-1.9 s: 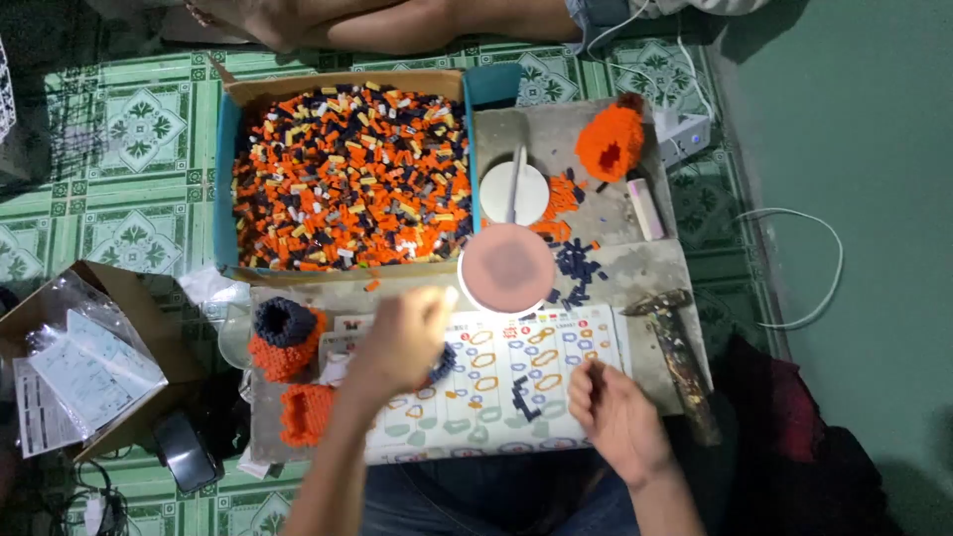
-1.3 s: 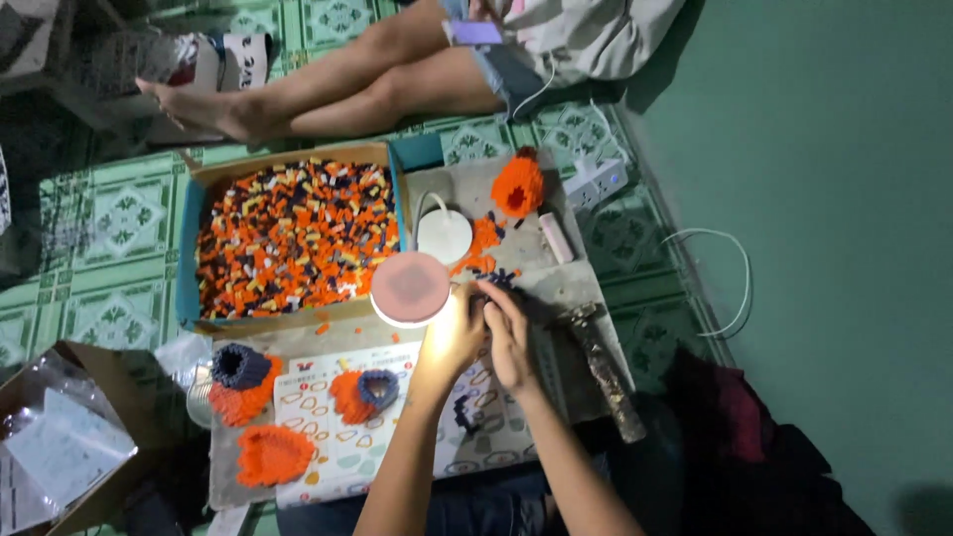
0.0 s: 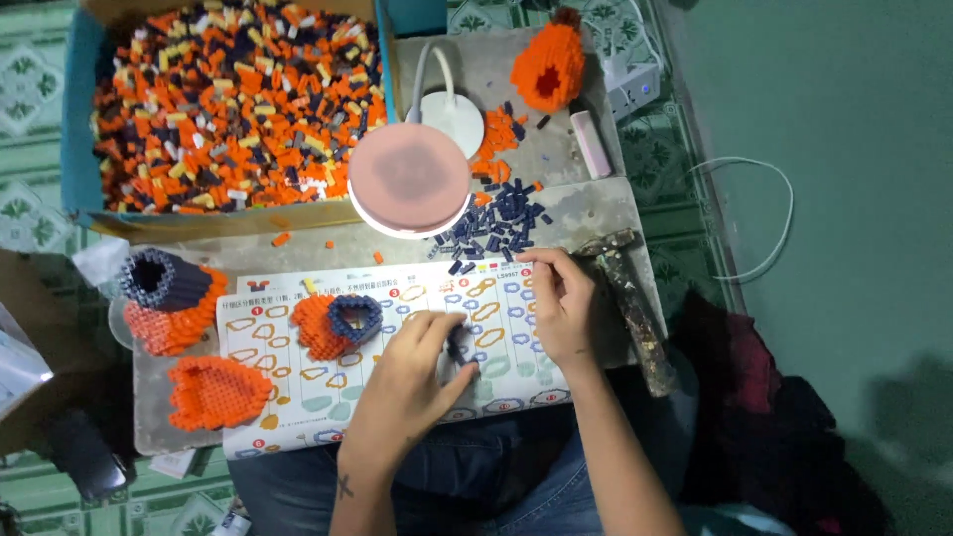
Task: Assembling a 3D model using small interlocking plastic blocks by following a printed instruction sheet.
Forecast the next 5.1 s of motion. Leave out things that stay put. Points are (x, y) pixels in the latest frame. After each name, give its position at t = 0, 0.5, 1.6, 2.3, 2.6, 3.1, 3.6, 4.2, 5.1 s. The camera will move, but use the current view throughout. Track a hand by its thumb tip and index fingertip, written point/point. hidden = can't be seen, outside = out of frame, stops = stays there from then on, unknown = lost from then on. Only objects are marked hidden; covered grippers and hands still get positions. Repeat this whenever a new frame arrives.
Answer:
navy block chain assembly: (454, 347) (448, 348) (442, 340) (443, 341) (445, 342) (440, 341) (439, 347) (428, 341) (447, 353)
left hand: (470, 373)/(463, 318) (459, 370)/(448, 342) (427, 362)/(429, 344) (435, 357)/(434, 335) (434, 354)/(435, 336) (448, 362)/(435, 326) (445, 373)/(440, 328) (434, 358)/(437, 328) (452, 369)/(456, 347)
right hand: (537, 269)/(517, 262) (524, 266)/(512, 259) (522, 267)/(510, 259) (523, 268)/(511, 260) (521, 268)/(509, 261) (516, 269)/(504, 262) (485, 255)/(477, 233) (478, 245)/(477, 232) (484, 354)/(477, 331)

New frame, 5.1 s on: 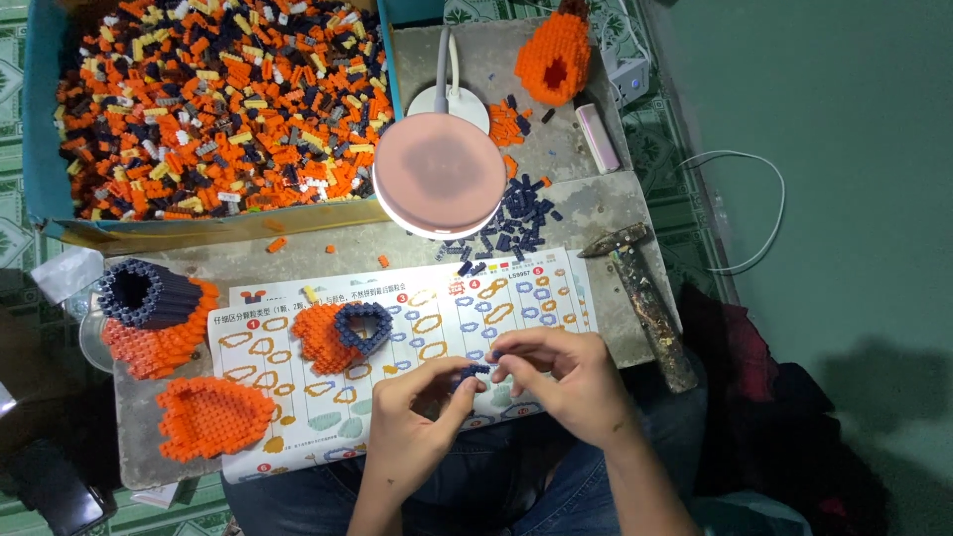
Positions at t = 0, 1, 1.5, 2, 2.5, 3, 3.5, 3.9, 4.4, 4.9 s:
navy block chain assembly: (468, 374) (469, 373) (466, 369) (451, 360) (447, 363) (448, 365) (450, 361) (451, 361) (453, 361) (468, 353)
small navy block: (493, 362) (488, 362) (533, 333) (532, 333) (532, 331) (534, 331) (535, 332) (533, 332) (527, 331) (481, 332)
left hand: (474, 390)/(476, 366) (478, 387)/(478, 366) (469, 386)/(466, 366) (459, 371)/(454, 345) (442, 385)/(435, 359) (439, 393)/(435, 363) (445, 388)/(438, 364) (449, 383)/(439, 354) (453, 381)/(440, 357) (468, 378)/(460, 349)
right hand: (506, 371)/(496, 348) (502, 369)/(493, 348) (537, 352)/(531, 333) (530, 350)/(529, 331) (529, 349)/(528, 330) (528, 346)/(526, 329) (529, 348)/(528, 329) (529, 347)/(528, 328) (527, 349)/(527, 331) (491, 343)/(486, 326)

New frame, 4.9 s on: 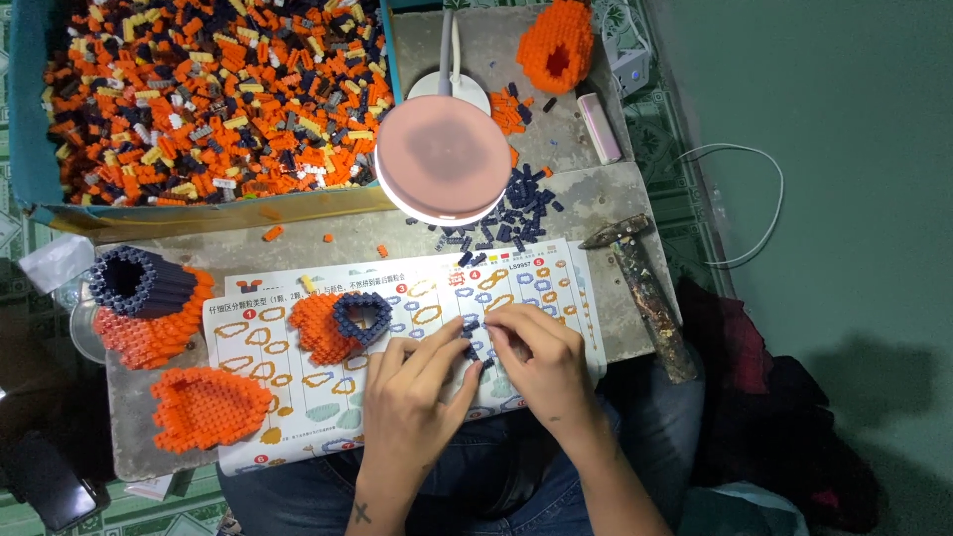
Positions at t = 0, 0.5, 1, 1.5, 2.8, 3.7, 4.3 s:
navy block chain assembly: (472, 344) (476, 343) (475, 344) (476, 339) (473, 359) (470, 365) (469, 369)
small navy block: (485, 323) (481, 322) (479, 322) (479, 321) (480, 344) (480, 354) (481, 360)
left hand: (471, 369)/(464, 340) (478, 369)/(468, 342) (478, 367)/(468, 342) (477, 368)/(469, 339) (469, 380)/(464, 347) (470, 385)/(467, 357) (472, 386)/(471, 360)
right hand: (495, 334)/(490, 317) (493, 333)/(486, 318) (491, 336)/(486, 317) (491, 335)/(488, 320) (489, 359)/(482, 334) (489, 366)/(484, 348) (487, 373)/(485, 354)

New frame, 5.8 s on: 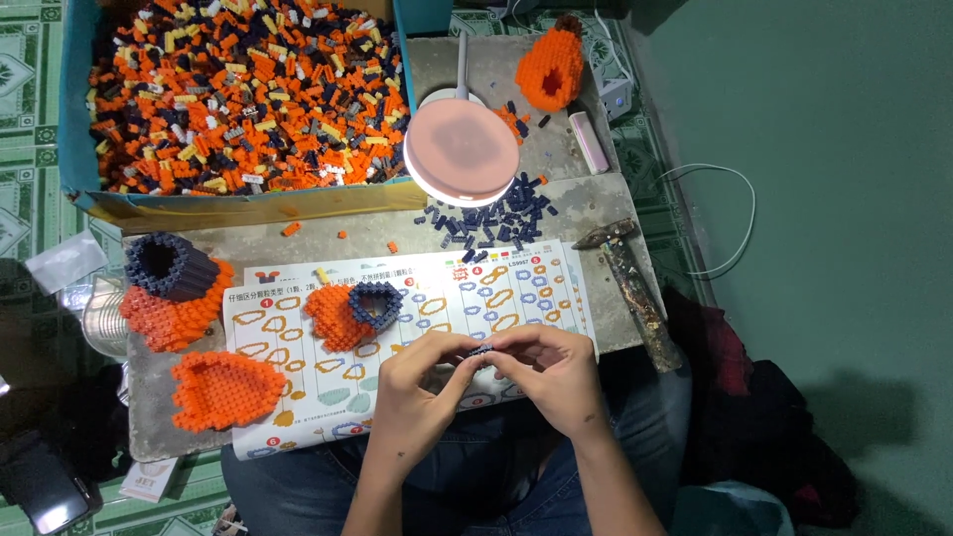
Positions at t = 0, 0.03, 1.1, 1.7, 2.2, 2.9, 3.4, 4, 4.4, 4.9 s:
navy block chain assembly: (479, 353) (479, 353) (480, 350) (469, 348) (470, 347) (472, 343) (472, 343) (472, 343) (463, 350) (453, 360)
left hand: (481, 366)/(482, 348) (479, 365)/(480, 346) (487, 378)/(485, 334) (485, 375)/(468, 328) (483, 375)/(472, 342) (487, 370)/(470, 342) (474, 372)/(464, 360) (463, 374)/(464, 364) (472, 383)/(464, 360) (463, 394)/(448, 354)
right hand: (492, 362)/(493, 346) (492, 363)/(493, 347) (494, 346)/(488, 332) (512, 314)/(505, 299) (485, 268)/(482, 257) (511, 306)/(511, 286) (515, 306)/(513, 288) stops

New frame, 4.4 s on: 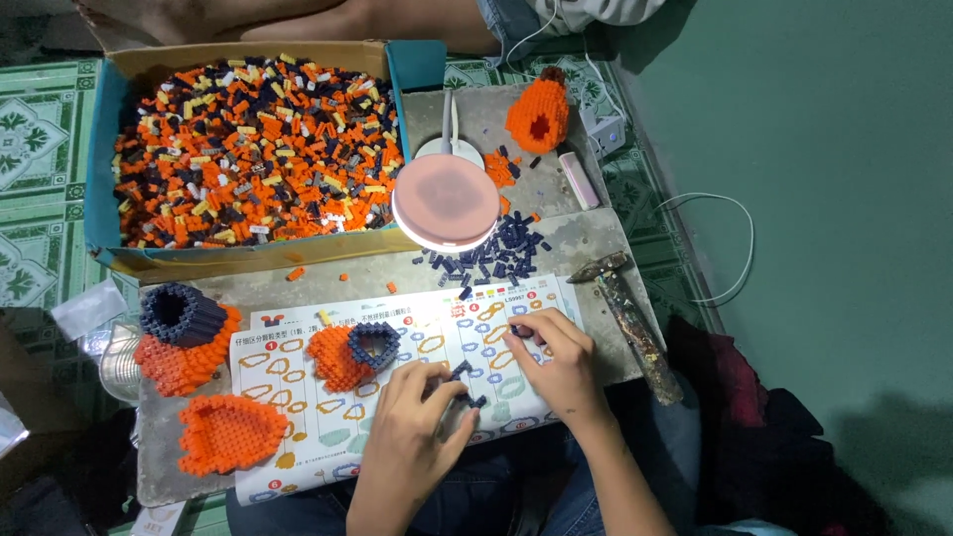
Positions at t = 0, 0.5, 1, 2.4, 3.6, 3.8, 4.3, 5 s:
left hand: (473, 418)/(464, 395) (464, 429)/(449, 389) (460, 424)/(448, 387) (466, 419)/(452, 381) (469, 428)/(446, 361) (469, 428)/(446, 360) (465, 428)/(445, 361) (452, 402)/(448, 380)
right hand: (512, 341)/(512, 324) (517, 340)/(511, 324) (517, 344)/(509, 328) (517, 346)/(512, 327) (513, 349)/(514, 333) (513, 349)/(513, 330) (512, 351)/(514, 329) (499, 358)/(492, 337)

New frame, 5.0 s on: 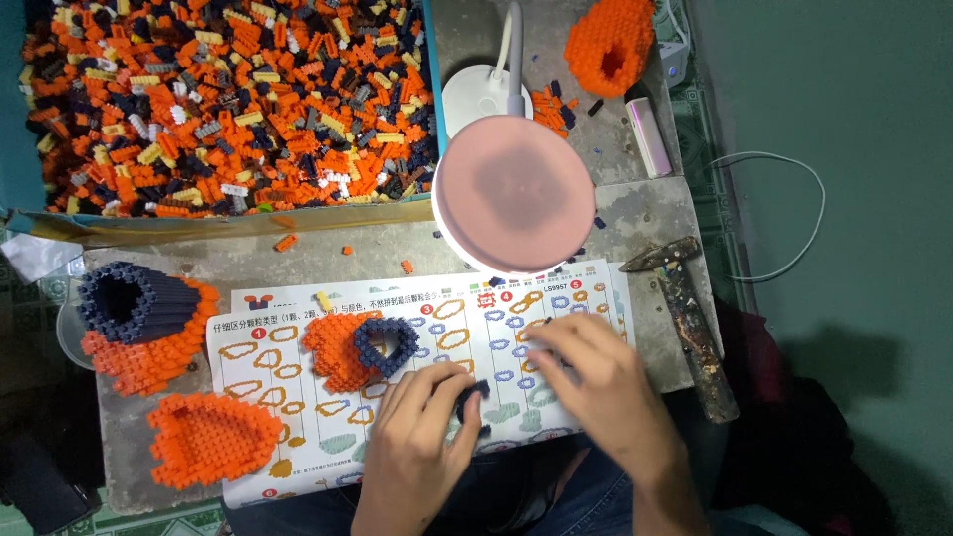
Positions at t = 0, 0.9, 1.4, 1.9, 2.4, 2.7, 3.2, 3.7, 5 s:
navy block chain assembly: (472, 402) (511, 446) (487, 429) (494, 430) (497, 435) (500, 438) (498, 438) (500, 437) (467, 400)
small navy block: hidden hidden (536, 409) (509, 423) (508, 424) (509, 427) (508, 427) (507, 426) hidden
left hand: (473, 406)/(470, 381) (500, 468)/(508, 451) (492, 451)/(484, 431) (493, 458)/(494, 425) (493, 461)/(492, 431) (496, 463)/(499, 435) (493, 465)/(496, 433) (493, 465)/(495, 435) (458, 414)/(455, 377)
right hand: (534, 361)/(527, 335) (526, 445)/(515, 438) (540, 428)/(536, 399) (517, 441)/(515, 417) (514, 440)/(509, 418) (515, 443)/(511, 422) (516, 443)/(510, 424) (512, 444)/(509, 421) (556, 339)/(557, 324)

